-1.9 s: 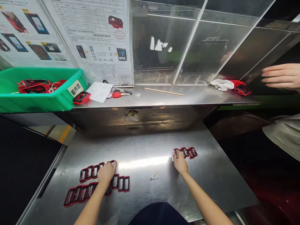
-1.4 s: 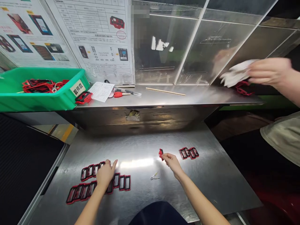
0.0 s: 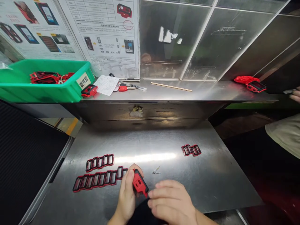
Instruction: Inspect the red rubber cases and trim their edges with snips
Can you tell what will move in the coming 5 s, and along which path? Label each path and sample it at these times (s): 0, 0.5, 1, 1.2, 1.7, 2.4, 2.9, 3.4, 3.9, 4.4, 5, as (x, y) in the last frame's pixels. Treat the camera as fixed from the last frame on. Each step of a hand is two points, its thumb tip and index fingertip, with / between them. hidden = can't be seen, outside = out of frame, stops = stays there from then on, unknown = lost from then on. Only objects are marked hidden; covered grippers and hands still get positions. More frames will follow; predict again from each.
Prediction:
red and black rubber case: (140, 183) (141, 191) (140, 193) (140, 193) (146, 192) (144, 199) (140, 197) (144, 197) (145, 196) stops
left hand: (132, 168)/(140, 181) (141, 171)/(143, 193) (141, 171)/(146, 195) (140, 172)/(144, 195) (143, 187)/(147, 181) (138, 193)/(143, 184) (134, 188)/(137, 202) (137, 190)/(141, 201) (136, 188)/(141, 197) (138, 190)/(144, 198) (138, 192)/(143, 200)
right hand: (158, 221)/(147, 214) (144, 221)/(144, 200) (139, 222)/(139, 203) (142, 222)/(138, 207) (145, 206)/(154, 207) (150, 189)/(156, 212) (146, 206)/(140, 210) (150, 198)/(150, 211) (159, 167)/(155, 183) (152, 177)/(153, 199) (152, 194)/(155, 204)

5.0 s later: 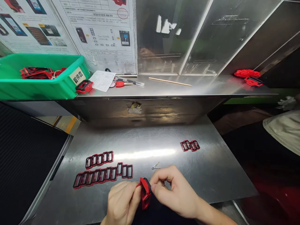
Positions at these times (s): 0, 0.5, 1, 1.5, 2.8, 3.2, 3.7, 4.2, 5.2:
red and black rubber case: (145, 193) (144, 195) (144, 196) (139, 194) (142, 197) (141, 196) (140, 187) (137, 189) (125, 173)
left hand: (136, 188)/(142, 196) (138, 188)/(140, 201) (137, 187)/(137, 204) (138, 182)/(137, 202) (134, 181)/(139, 198) (133, 178)/(141, 190) (139, 176)/(143, 180) (135, 173)/(140, 195) (119, 164)/(132, 180)
right hand: (150, 190)/(153, 199) (153, 192)/(155, 200) (155, 190)/(155, 199) (151, 184)/(146, 187) (147, 182)/(144, 196) (145, 182)/(142, 195) (143, 181)/(149, 199) (142, 180)/(147, 186) (152, 169)/(153, 164)

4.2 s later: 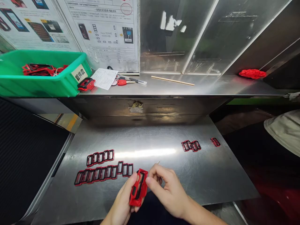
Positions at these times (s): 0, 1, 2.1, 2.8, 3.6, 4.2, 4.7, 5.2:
red and black rubber case: (139, 188) (127, 172) (136, 179) (137, 179) (138, 179) (138, 184) (136, 190) (136, 188)
small metal snips: (158, 163) (155, 166) (142, 188) (142, 190) (146, 178) (157, 165) stops
left hand: (136, 173)/(142, 195) (121, 163)/(133, 179) (132, 167)/(138, 176) (133, 168)/(138, 172) (133, 167)/(139, 175) (133, 170)/(141, 179) (137, 175)/(138, 206) (137, 172)/(138, 203)
right hand: (144, 180)/(149, 186) (153, 168)/(154, 163) (141, 192)/(139, 187) (139, 192)/(141, 193) (146, 179)/(158, 176) (151, 164)/(149, 160) (148, 173)/(135, 179) (147, 171)/(136, 178)

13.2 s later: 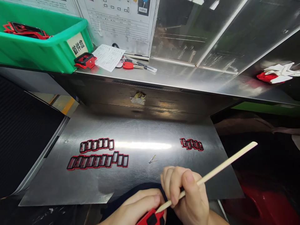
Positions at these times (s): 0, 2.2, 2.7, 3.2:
pointed wooden stick: (206, 178) (205, 175) (200, 175) (206, 169)
right hand: (188, 171)/(177, 214) (173, 171)/(167, 211) (174, 169)/(168, 209) (190, 156)/(169, 184)

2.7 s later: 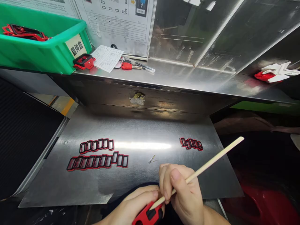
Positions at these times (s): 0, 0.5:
pointed wooden stick: (197, 173) (203, 167)
left hand: (159, 190)/(166, 211) (158, 183)/(162, 217)
right hand: (172, 168)/(167, 207) (188, 155)/(167, 183)

